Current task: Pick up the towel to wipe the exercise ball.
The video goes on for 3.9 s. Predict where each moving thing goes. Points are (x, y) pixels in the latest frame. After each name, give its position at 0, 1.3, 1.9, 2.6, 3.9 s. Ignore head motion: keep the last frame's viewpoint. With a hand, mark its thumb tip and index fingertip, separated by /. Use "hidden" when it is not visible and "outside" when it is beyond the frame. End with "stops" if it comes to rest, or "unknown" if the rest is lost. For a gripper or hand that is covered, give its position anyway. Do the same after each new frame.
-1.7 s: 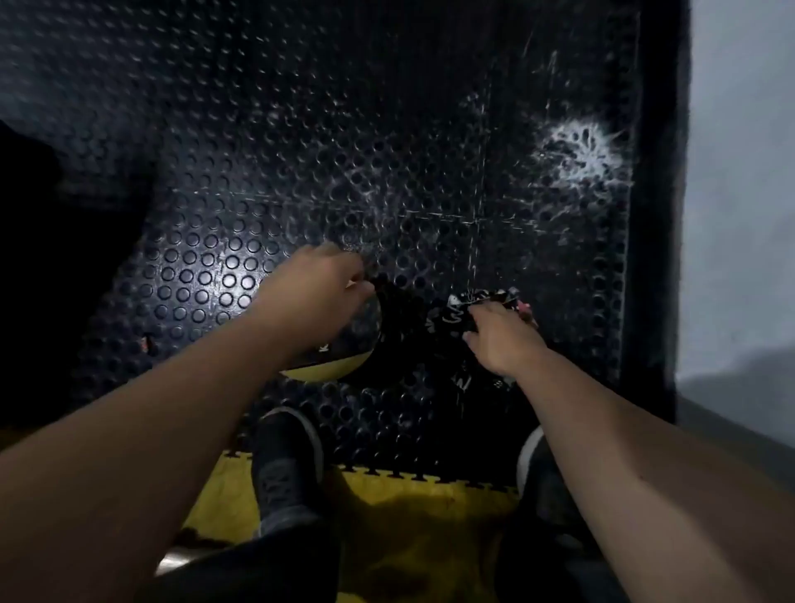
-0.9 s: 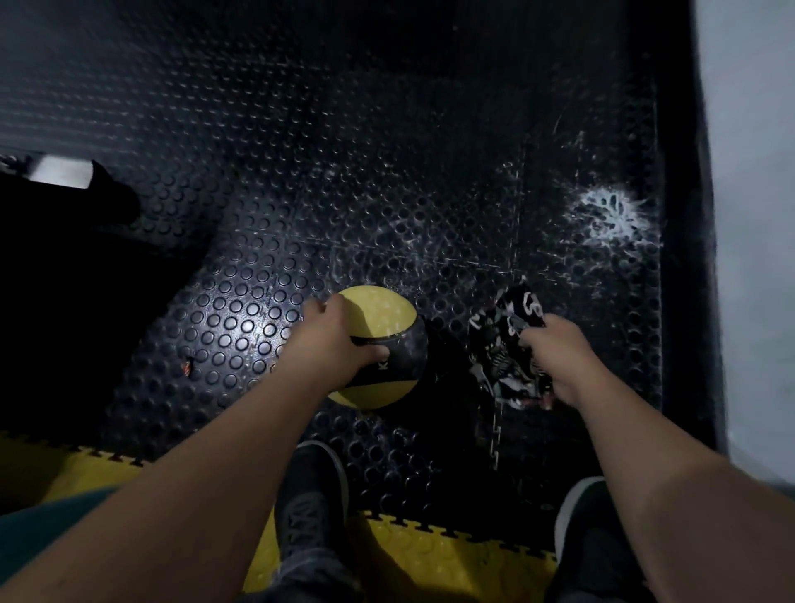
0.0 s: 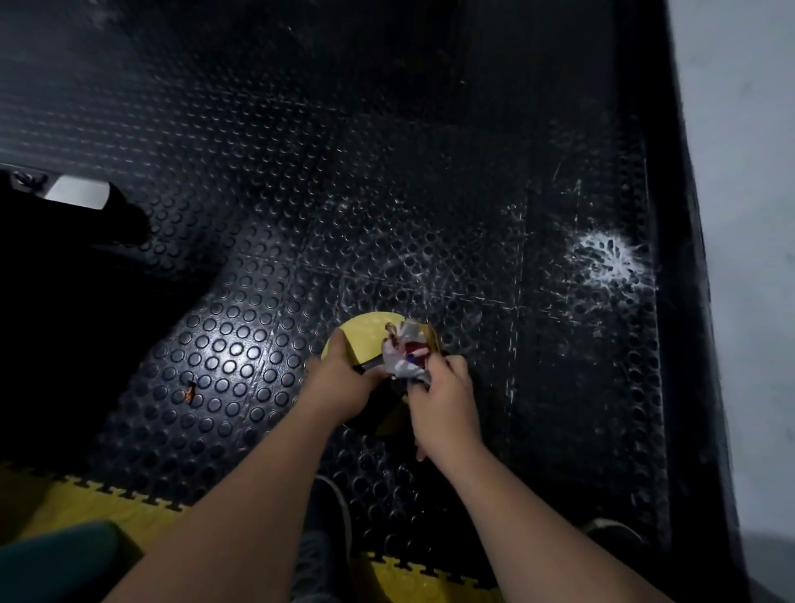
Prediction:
patterned towel: (410, 353) (430, 344) (424, 332) (401, 342) (419, 321)
left hand: (390, 368)/(348, 328) (376, 365)/(338, 328) stops
right hand: (415, 377)/(411, 363) (430, 346)/(421, 341) (434, 346)/(422, 338) (431, 361)/(419, 334) (411, 342)/(405, 340)

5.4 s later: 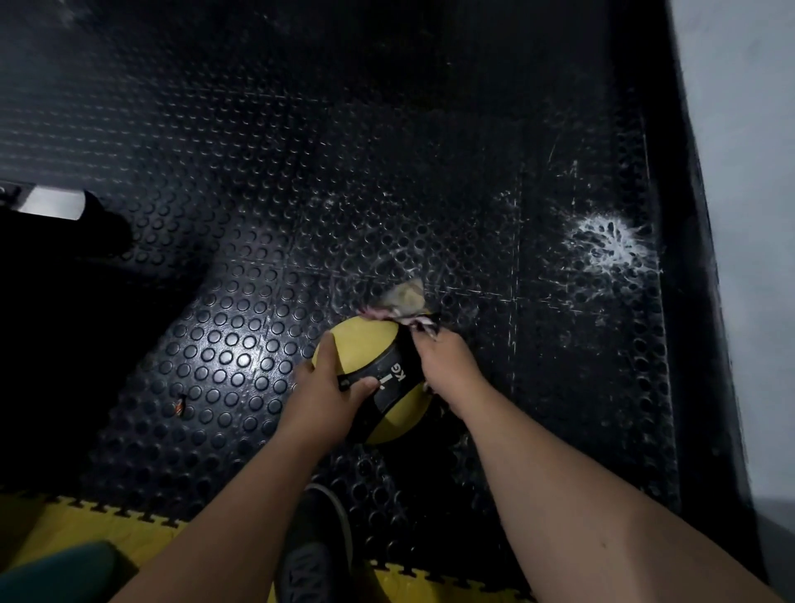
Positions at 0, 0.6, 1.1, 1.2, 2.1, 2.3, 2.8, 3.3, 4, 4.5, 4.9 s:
yellow and black exercise ball: (375, 379) (375, 380) (373, 378) (374, 379) (380, 382) (381, 382) (377, 381) (406, 386) (409, 391) stops
patterned towel: (407, 308) (473, 340) (417, 339) (406, 340) (438, 337) (425, 336) (412, 322) (469, 340) (443, 331) (433, 324) (431, 326)
left hand: (371, 375)/(330, 327) (372, 383)/(334, 324) (365, 381)/(333, 324) (367, 382)/(333, 325) (379, 385)/(348, 326) (378, 385)/(344, 324) (373, 393)/(342, 328) (409, 390)/(371, 337) (431, 417)/(365, 335) stops
right hand: (409, 325)/(406, 344) (480, 310)/(475, 324) (395, 353)/(393, 339) (409, 356)/(403, 344) (429, 342)/(418, 360) (426, 347)/(414, 362) (415, 337)/(403, 349) (472, 332)/(464, 342) (444, 344)/(434, 355) (438, 329)/(435, 345) (414, 337)/(415, 348)

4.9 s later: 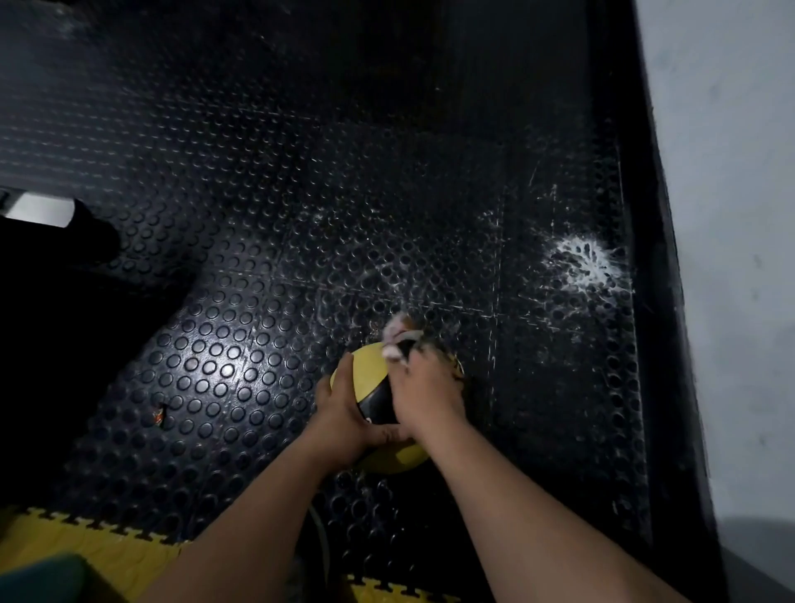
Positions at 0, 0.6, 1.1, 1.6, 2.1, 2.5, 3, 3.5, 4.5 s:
patterned towel: (411, 341) (407, 345) (406, 335) (407, 334) (436, 348) (439, 361) (438, 370) (452, 377) (422, 350)
left hand: (407, 433)/(349, 349) (402, 432)/(346, 350) (405, 434)/(347, 350) (404, 438)/(349, 352) (405, 434)/(350, 350) (404, 427)/(345, 350) (396, 416)/(350, 353) (396, 415)/(344, 351) (401, 423)/(346, 355)
right hand: (394, 351)/(396, 362) (407, 351)/(404, 360) (404, 343)/(404, 365) (399, 332)/(403, 348) (426, 342)/(419, 363) (428, 373)/(421, 369) (409, 377)/(416, 351) (445, 368)/(435, 369) (409, 347)/(403, 352)

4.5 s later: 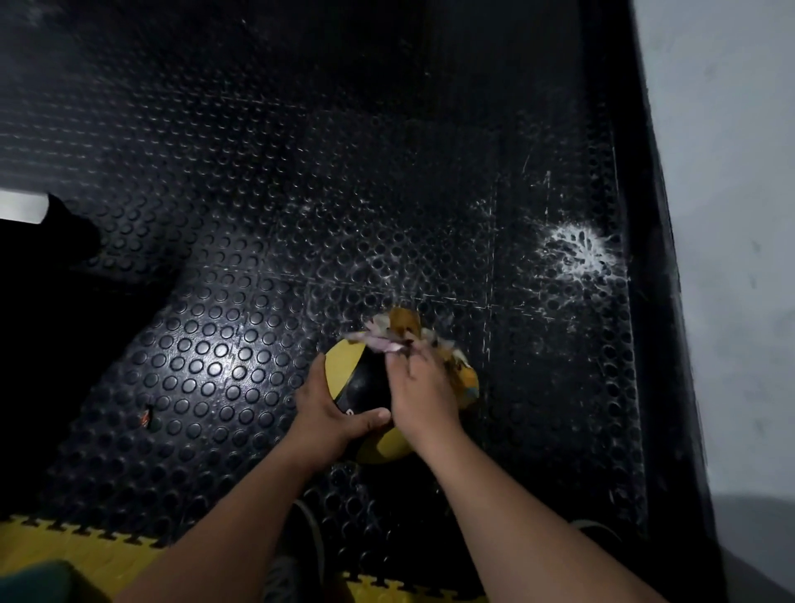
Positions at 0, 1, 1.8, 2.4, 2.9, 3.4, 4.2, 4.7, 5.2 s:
yellow and black exercise ball: (376, 398) (388, 405) (391, 406) (393, 413) (383, 415) (377, 416) (383, 413) (385, 416) (378, 412)
patterned towel: (414, 343) (426, 330) (411, 327) (441, 386) (399, 347) (399, 353) (417, 342) (395, 348) (420, 363)
left hand: (394, 419)/(336, 351) (408, 444)/(350, 349) (408, 456)/(356, 353) (405, 423)/(361, 351) (402, 436)/(345, 355) stops
right hand: (400, 341)/(395, 346) (413, 321)/(408, 346) (415, 325)/(410, 346) (448, 346)/(431, 358) (407, 345)/(399, 356) (386, 362)/(384, 366) (403, 340)/(404, 360) (407, 350)/(403, 362) (392, 378)/(393, 365)

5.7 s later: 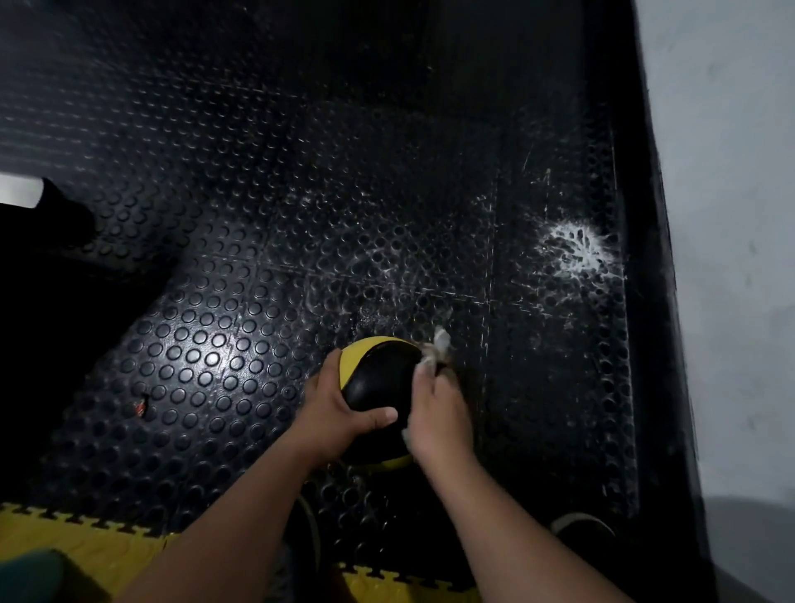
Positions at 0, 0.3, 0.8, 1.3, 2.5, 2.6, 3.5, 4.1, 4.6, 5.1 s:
yellow and black exercise ball: (380, 402) (382, 395) (382, 396) (378, 392) (389, 402) (391, 402) (404, 397) (394, 391) stops
patterned towel: (435, 354) (446, 362) (444, 365) (433, 363) (408, 331) (417, 323) (462, 366) (423, 345) (424, 318) (397, 339)
left hand: (399, 414)/(350, 350) (402, 406)/(349, 347) (400, 404)/(348, 349) (399, 403)/(351, 349) (421, 429)/(353, 349) (424, 429)/(357, 347) (422, 434)/(365, 336) (408, 415)/(347, 349) (423, 418)/(350, 349) (412, 423)/(352, 349)
right hand: (429, 356)/(422, 353) (435, 357)/(428, 363) (452, 358)/(428, 359) (415, 360)/(426, 347) (420, 337)/(414, 349) (416, 326)/(410, 348) (464, 343)/(443, 348) (392, 369)/(392, 342) (428, 322)/(422, 338) (393, 351)/(394, 344)

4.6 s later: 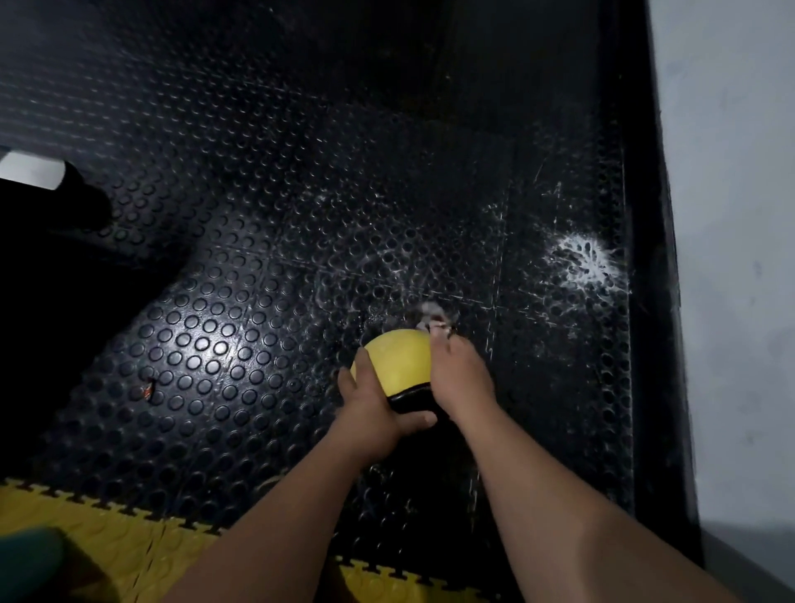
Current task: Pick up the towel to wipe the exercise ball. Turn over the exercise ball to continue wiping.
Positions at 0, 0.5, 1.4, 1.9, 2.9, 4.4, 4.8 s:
yellow and black exercise ball: (407, 389) (403, 391) (403, 392) (411, 395) (409, 398) (416, 404) (420, 403)
patterned towel: (435, 321) (407, 339) (411, 336) (418, 328) (404, 354) (383, 332) (395, 339)
left hand: (429, 418)/(360, 346) (417, 423)/(361, 347) (426, 429)/(365, 344) (437, 432)/(377, 343) (360, 365)/(369, 340) (388, 339)/(390, 357) (404, 350)/(408, 344)
right hand: (439, 324)/(431, 340) (403, 350)/(403, 345) (397, 345)/(396, 342) (397, 330)/(402, 344) (422, 349)/(441, 323) (405, 434)/(437, 348) (420, 435)/(447, 349)

